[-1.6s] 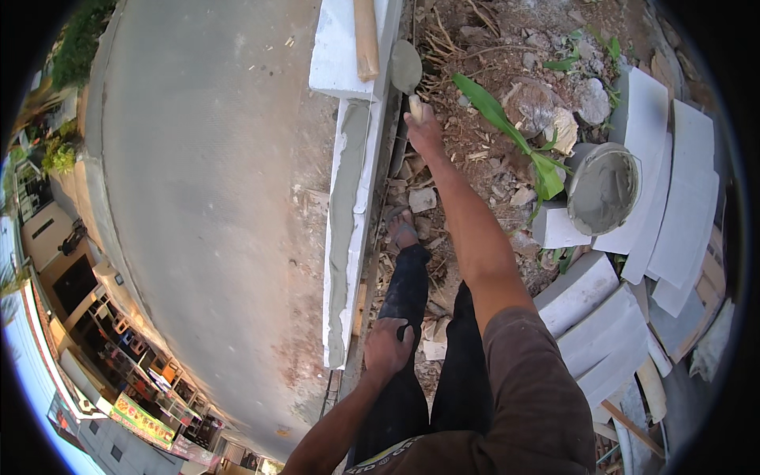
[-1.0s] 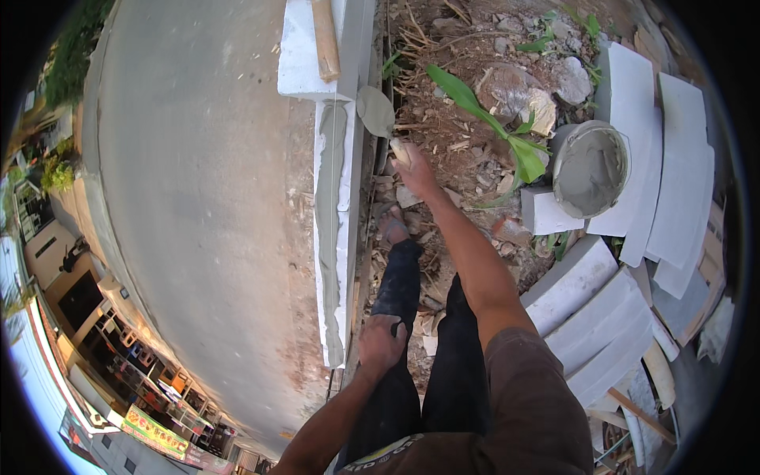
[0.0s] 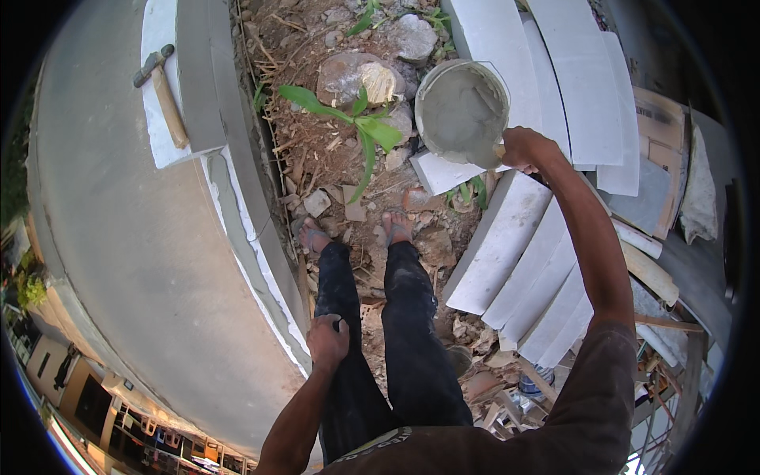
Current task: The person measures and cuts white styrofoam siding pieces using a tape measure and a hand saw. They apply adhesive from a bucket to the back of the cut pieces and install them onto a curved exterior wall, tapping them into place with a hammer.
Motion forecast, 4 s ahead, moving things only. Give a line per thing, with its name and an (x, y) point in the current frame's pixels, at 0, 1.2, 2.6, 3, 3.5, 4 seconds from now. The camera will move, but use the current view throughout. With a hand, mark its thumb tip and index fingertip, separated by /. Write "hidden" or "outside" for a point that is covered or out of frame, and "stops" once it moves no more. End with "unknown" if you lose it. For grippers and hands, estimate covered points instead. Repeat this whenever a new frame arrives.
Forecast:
mortar trowel with wooden handle: (490, 145) (476, 154) (249, 148) (229, 142) (225, 134) (296, 156)
left hand: (342, 323)/(337, 319) (344, 322)/(338, 317) (289, 300)/(278, 293) (289, 305)/(279, 299) (286, 315)/(276, 307) (276, 315)/(267, 306)
right hand: (512, 159)/(514, 158) (469, 173)/(478, 170) (275, 140)/(281, 131) (249, 129)/(258, 122) (246, 116)/(256, 109) (343, 159)/(331, 138)

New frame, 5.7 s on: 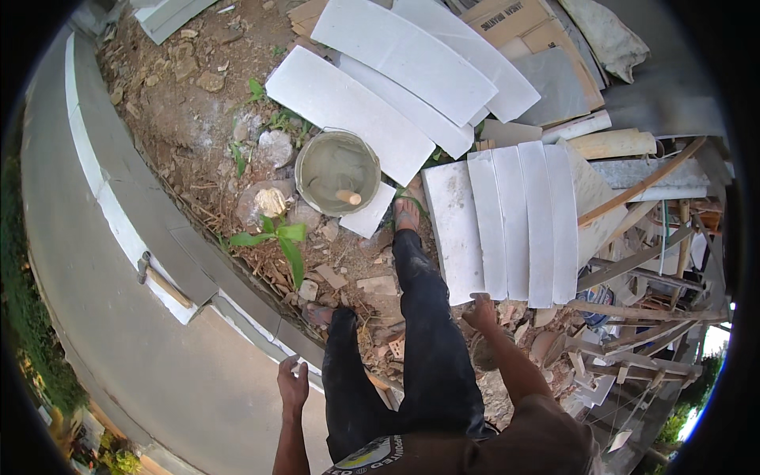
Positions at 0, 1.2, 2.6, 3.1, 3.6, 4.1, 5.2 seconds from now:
long white block: (406, 55) (403, 60) (256, 408) (264, 394) (267, 365) (264, 360) (251, 345)
left hand: (304, 364)/(298, 358) (359, 43)/(393, 18) (312, 450)/(256, 454) (318, 414)/(292, 433) (312, 382)/(288, 400) (307, 378)/(283, 394) (304, 378)/(278, 393)
right hand: (464, 312)/(471, 296) (437, 90)/(448, 57) (289, 378)/(232, 396) (257, 378)/(246, 402) (259, 340)/(248, 365) (259, 331)/(244, 358) (184, 290)/(167, 265)

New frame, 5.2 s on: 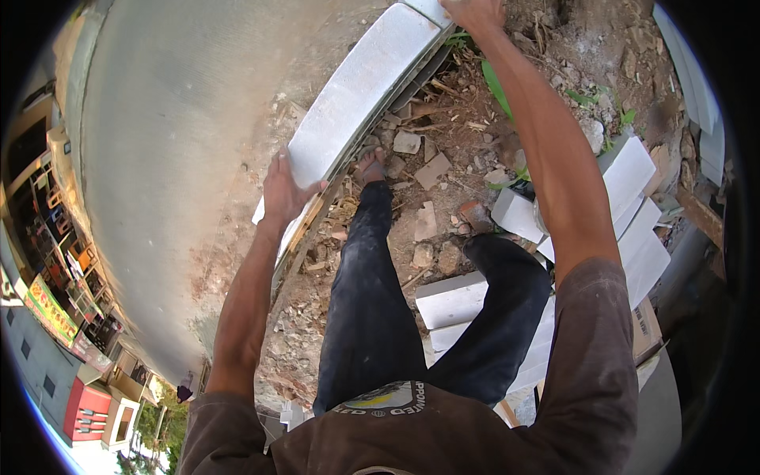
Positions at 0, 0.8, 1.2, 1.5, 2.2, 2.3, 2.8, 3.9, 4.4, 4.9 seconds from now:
hammer with wooden handle: hidden (460, 29) (413, 89) (408, 76) (409, 73) (399, 80) (378, 118) (400, 51) (423, 34) (217, 213)
long white block: (354, 95) (360, 90) (348, 104) (346, 107) (345, 110) (341, 111) (342, 120) (342, 117) (344, 118) (323, 150)
left hand: (328, 185)/(279, 147) (323, 179)/(282, 144) (326, 178)/(283, 147) (325, 178)/(283, 145) (305, 217)/(279, 178) (302, 219)/(278, 181) (301, 219)/(279, 181) (317, 206)/(279, 183) (331, 193)/(302, 172) (326, 175)/(298, 163)
right hand: (449, 1)/outside (460, 71)/(468, 58) (432, 122)/(438, 96) (444, 105)/(450, 99) (445, 108)/(450, 97) (435, 116)/(439, 103) (415, 148)/(422, 138) (421, 84)/(437, 82) (454, 57)/(466, 47) (236, 187)/(224, 177)

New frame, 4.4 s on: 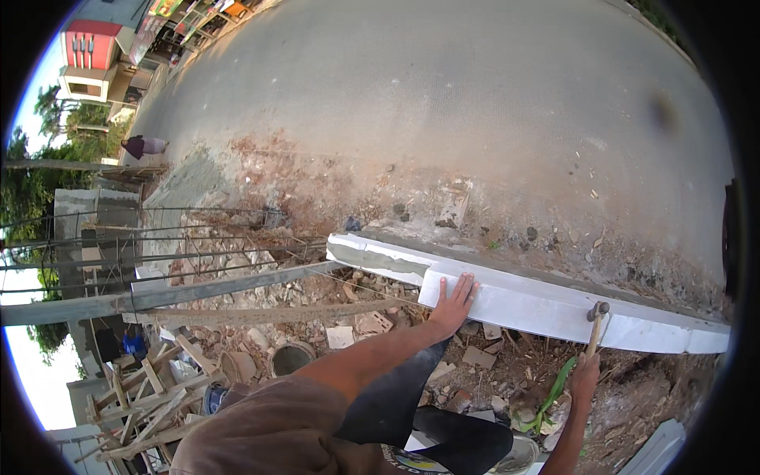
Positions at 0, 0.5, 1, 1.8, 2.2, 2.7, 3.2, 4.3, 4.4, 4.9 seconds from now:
hammer with wooden handle: (595, 332) (452, 238) (335, 231) (540, 312) (534, 338) (527, 331) (529, 332) (551, 339) (558, 338) (598, 351)
long white block: (528, 304) (511, 302) (514, 301) (519, 304) (518, 299) (518, 293) (517, 290) (516, 291) (518, 292) (524, 294)
left hand: (463, 311)/(475, 283) (482, 306)/(485, 280) (490, 304)/(492, 280) (475, 300)/(469, 266) (466, 297)/(457, 264) (461, 291)/(454, 257) (463, 286)/(456, 252) (452, 279)/(437, 259) stops
right hand: (585, 354)/(592, 355) (478, 256)/(476, 233) (361, 244)/(350, 232) (535, 343)/(542, 339) (528, 360)/(535, 355) (518, 358)/(528, 354) (517, 355)/(526, 353) (534, 350)/(535, 352) (543, 349)/(542, 355) (578, 355)/(573, 361)

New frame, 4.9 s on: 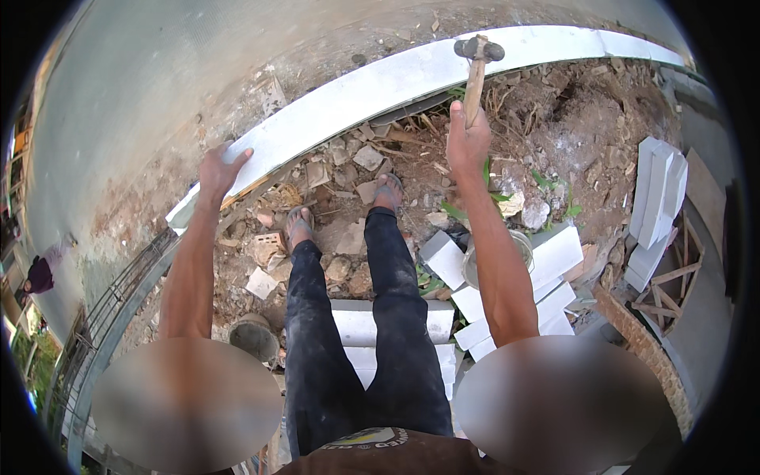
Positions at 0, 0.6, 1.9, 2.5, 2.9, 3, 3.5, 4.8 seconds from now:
mortar trowel with wooden handle: (488, 271) (488, 271) (488, 271) (488, 271) (488, 271) (488, 271) (487, 269) (444, 283)
hammer with wooden handle: (475, 83) (467, 89) (187, 193) (375, 96) (351, 98) stops
long white block: (350, 101) (340, 107) (323, 105) (327, 115) stops
left hand: (250, 151)/(232, 144) (259, 148)/(239, 142) (335, 157)/(325, 135) (314, 323)/(304, 305) (297, 323)/(290, 306) stops
right hand: (453, 104)/(457, 116) (456, 110)/(462, 120) (211, 181)/(207, 168) (362, 96)/(357, 103) (356, 212)/(357, 212) (431, 249)/(437, 244) (479, 272)/(483, 275) (427, 282)/(418, 286)

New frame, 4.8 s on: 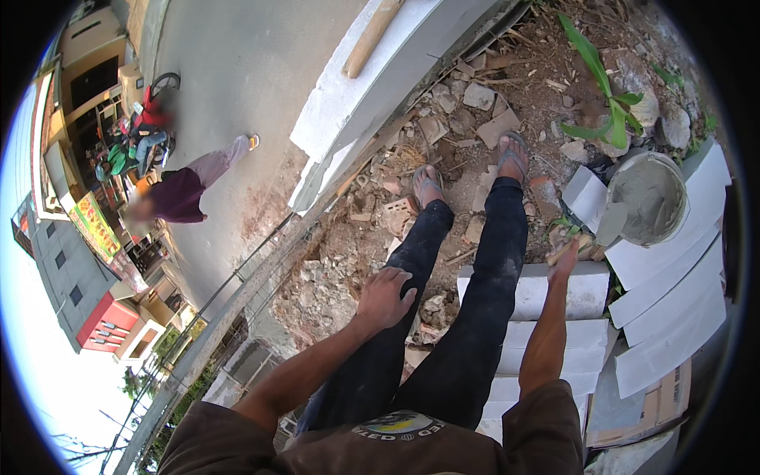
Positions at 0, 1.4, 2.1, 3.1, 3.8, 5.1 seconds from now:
mortar trowel with wooden handle: (594, 235) (390, 155) (375, 156) (381, 153) (374, 158) (568, 222)
left hand: (414, 291)/(408, 276) (418, 298)/(409, 281) (418, 303)/(410, 281) (414, 304)/(410, 280) (410, 311)/(403, 280) (395, 241)/(385, 217)
right hand: (575, 236)/(565, 241) (383, 174)/(392, 170) (364, 172)/(372, 170) (373, 174)/(377, 173) (364, 181)/(369, 178) (545, 249)/(538, 254)

